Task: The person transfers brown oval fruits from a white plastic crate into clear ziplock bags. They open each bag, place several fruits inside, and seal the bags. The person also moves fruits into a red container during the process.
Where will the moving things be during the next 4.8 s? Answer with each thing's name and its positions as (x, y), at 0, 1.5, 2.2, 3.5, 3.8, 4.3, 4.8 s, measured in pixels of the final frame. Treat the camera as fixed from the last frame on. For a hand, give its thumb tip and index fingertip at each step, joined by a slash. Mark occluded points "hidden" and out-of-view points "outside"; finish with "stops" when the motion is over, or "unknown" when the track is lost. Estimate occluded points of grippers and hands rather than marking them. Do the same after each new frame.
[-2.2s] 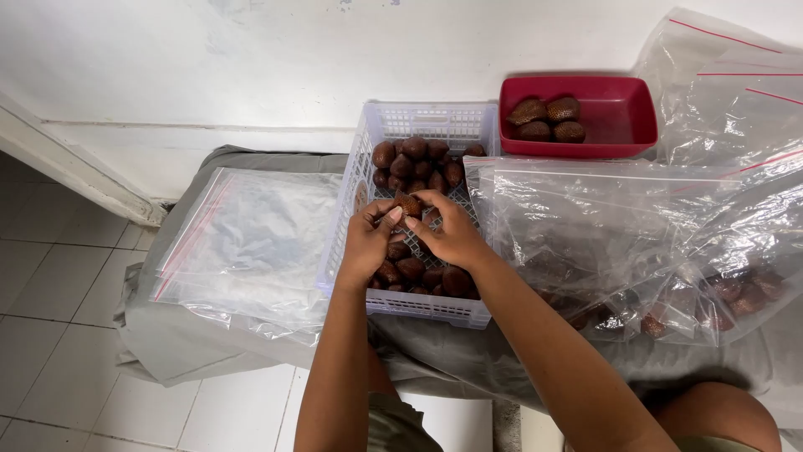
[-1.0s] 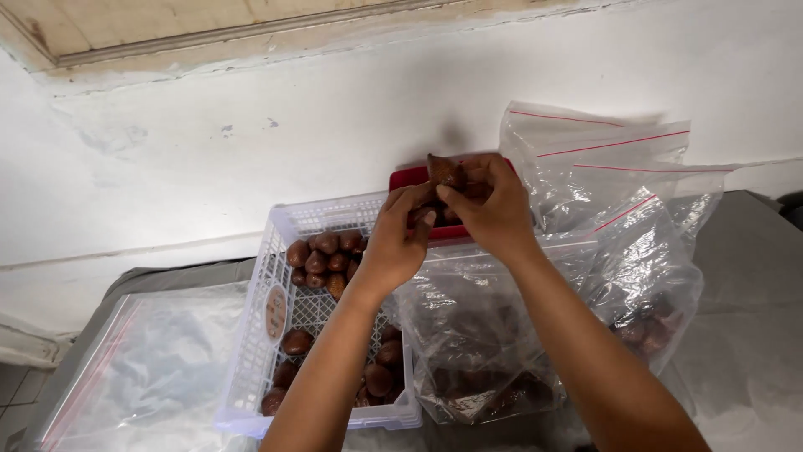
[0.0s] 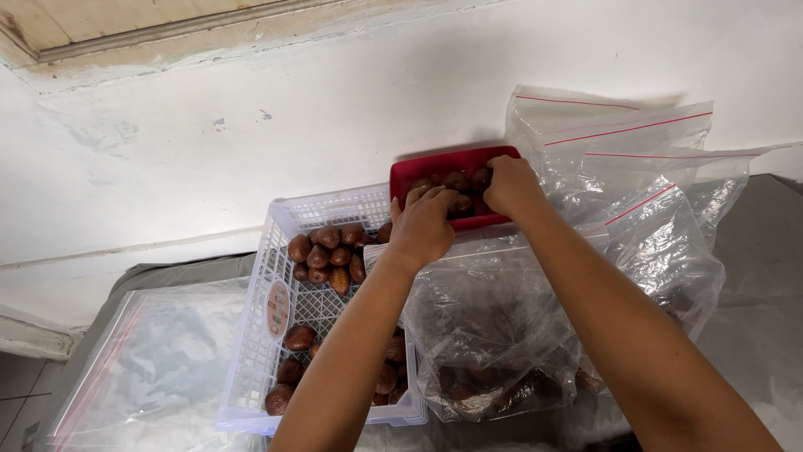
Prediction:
brown oval fruit: hidden hidden (324, 356) (309, 316) (313, 314) (308, 320) (307, 319)
left hand: (441, 225)/(458, 196) (318, 389)/(316, 378) (307, 326)/(309, 328) (292, 317)/(305, 315) (295, 319)/(305, 311) (287, 320)/(301, 313) (295, 318)/(300, 310)
right hand: (493, 188)/(492, 169) (333, 391)/(346, 362) (333, 365)/(334, 339) (310, 327)/(319, 299) (307, 329)/(322, 297) (310, 327)/(319, 304) (310, 331)/(314, 303)

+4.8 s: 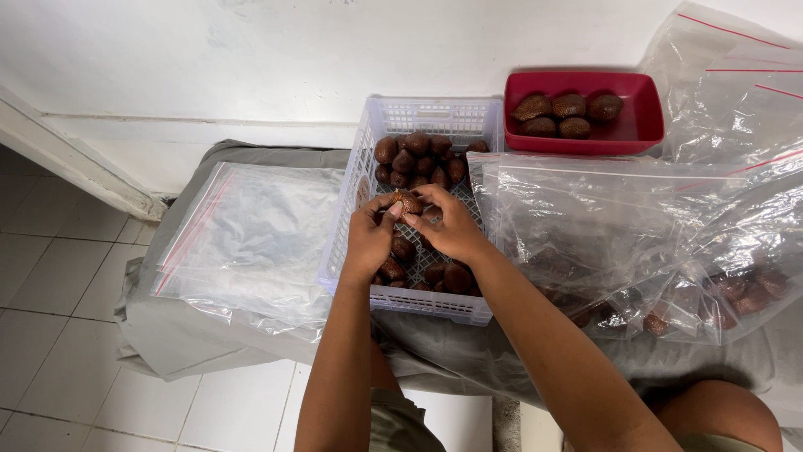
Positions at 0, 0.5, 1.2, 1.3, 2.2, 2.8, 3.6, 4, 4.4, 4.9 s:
brown oval fruit: (406, 205) (416, 181) (606, 90) (610, 101) (602, 128) (610, 132) stops
left hand: (398, 200)/(399, 197) (409, 198)/(406, 183) (575, 133)/(575, 115) (588, 138)/(586, 120) (577, 152)/(577, 135) (462, 150)/(460, 141) (550, 153)/(533, 138) (541, 153)/(527, 140) (433, 185)/(430, 178) (415, 234)/(411, 229)
right hand: (408, 216)/(412, 194) (420, 189)/(426, 177) (603, 102)/(618, 80) (613, 113)/(621, 87) (609, 133)/(611, 129) (516, 134)/(511, 126) (610, 133)/(627, 119) (601, 138)/(620, 119) (444, 182)/(442, 169) (425, 247)/(428, 241)

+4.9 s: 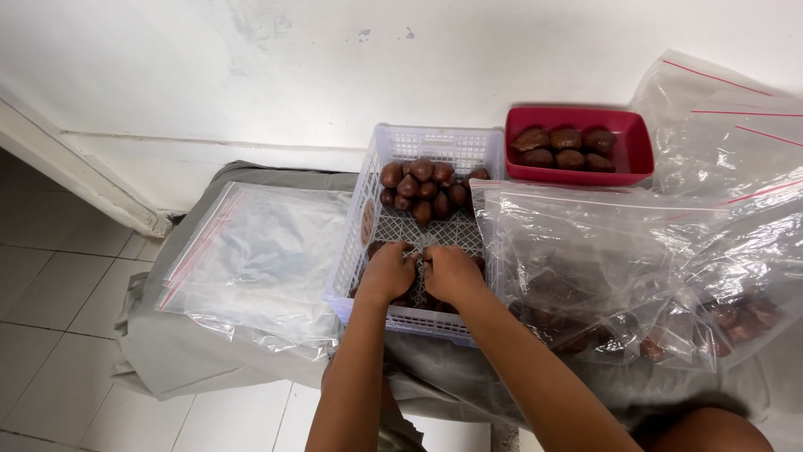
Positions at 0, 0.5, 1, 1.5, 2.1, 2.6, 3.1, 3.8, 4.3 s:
clear ziplock bag: (257, 264) (257, 264) (257, 264) (262, 255) (337, 269) (540, 343) (588, 385) (607, 352) (564, 372)
left hand: (415, 253)/(412, 248) (396, 228)/(400, 220) (328, 300)/(307, 275) (284, 259)/(288, 265) (281, 304)/(271, 289) (347, 318)/(352, 326) (473, 399)/(474, 398) (508, 351)/(514, 322) (555, 392)/(538, 348)
right hand: (424, 266)/(427, 260) (411, 248)/(413, 234) (300, 263)/(285, 250) (308, 268)/(288, 258) (398, 258)/(399, 263) (739, 295)/(723, 304) (716, 312)/(699, 329) (508, 384)/(520, 324) (552, 341)/(554, 338)

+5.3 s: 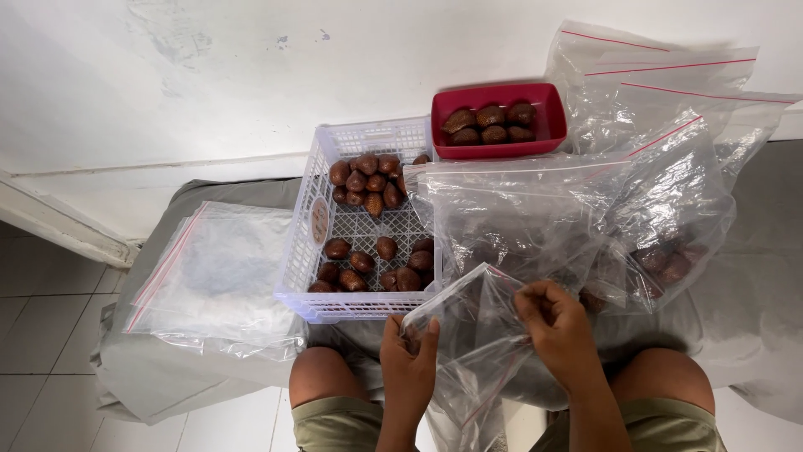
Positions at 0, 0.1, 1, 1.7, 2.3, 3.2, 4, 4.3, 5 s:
clear ziplock bag: (474, 345) (469, 345) (489, 334) (491, 369) (476, 335) (474, 327) (454, 334) (462, 339) (469, 331)
left hand: (433, 321)/(425, 330) (441, 331)/(430, 333) (396, 347)/(397, 349) (407, 346)/(405, 354) (385, 319)/(402, 329) (392, 323)/(390, 315) (362, 314)/(380, 306) (375, 314)/(387, 318) (398, 343)/(382, 326)
right hand: (516, 301)/(515, 303) (511, 323)/(529, 267) (586, 294)/(583, 284) (600, 354)/(596, 374) (573, 275)/(561, 297) (560, 288)/(565, 280) (527, 314)/(521, 311) (544, 302)/(537, 306) (539, 320)/(556, 322)

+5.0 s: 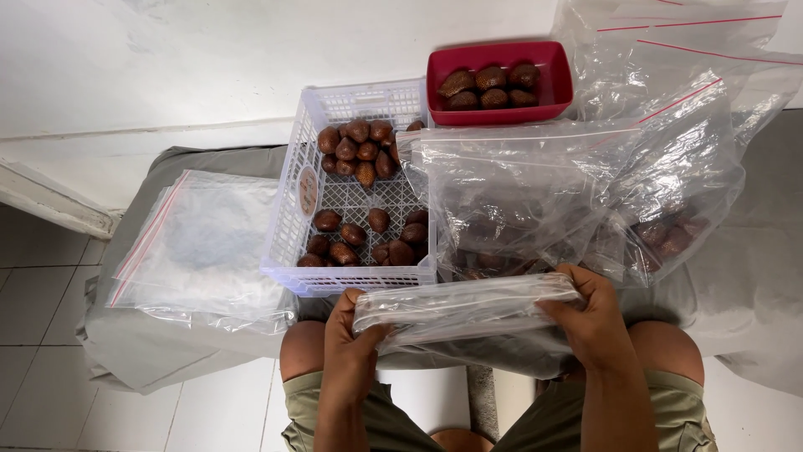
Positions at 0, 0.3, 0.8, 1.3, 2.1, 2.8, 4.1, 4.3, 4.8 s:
clear ziplock bag: (464, 311) (482, 298) (484, 311) (462, 324) (466, 306) (450, 335) (461, 301) (466, 314) (455, 314)
left hand: (390, 324)/(374, 307) (385, 309)/(379, 302) (394, 325)/(408, 320) (375, 331)/(373, 298) (371, 327)/(372, 304) (359, 311)/(360, 314) (376, 315)/(379, 300) (374, 328)/(383, 325) (358, 337)/(368, 296)
right hand: (537, 300)/(555, 302) (574, 279)/(585, 274) (574, 278)/(572, 261) (575, 273)/(557, 323) (556, 282)/(560, 270) (539, 338)/(523, 349) (549, 282)/(557, 270) (559, 286)/(540, 276) (553, 317)/(545, 314)

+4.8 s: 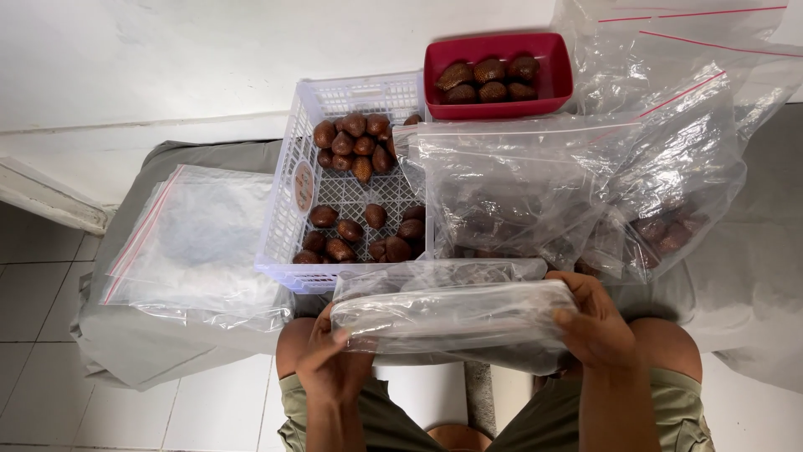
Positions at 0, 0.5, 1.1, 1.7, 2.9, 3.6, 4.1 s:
clear ziplock bag: (452, 310) (460, 281) (451, 261) (503, 291) (442, 254) (420, 251) (378, 230)
left hand: (353, 334)/(363, 292) (366, 321)/(348, 308) (369, 291)/(365, 259) (433, 328)/(421, 265) (375, 287)/(397, 257) (404, 300)/(397, 233) (397, 288)/(374, 213)
right hand: (551, 313)/(544, 310) (558, 255)/(589, 267) (537, 263)/(553, 222) (585, 274)/(577, 237) (461, 280)/(406, 217) (468, 289)/(427, 217) (401, 244)/(402, 241)

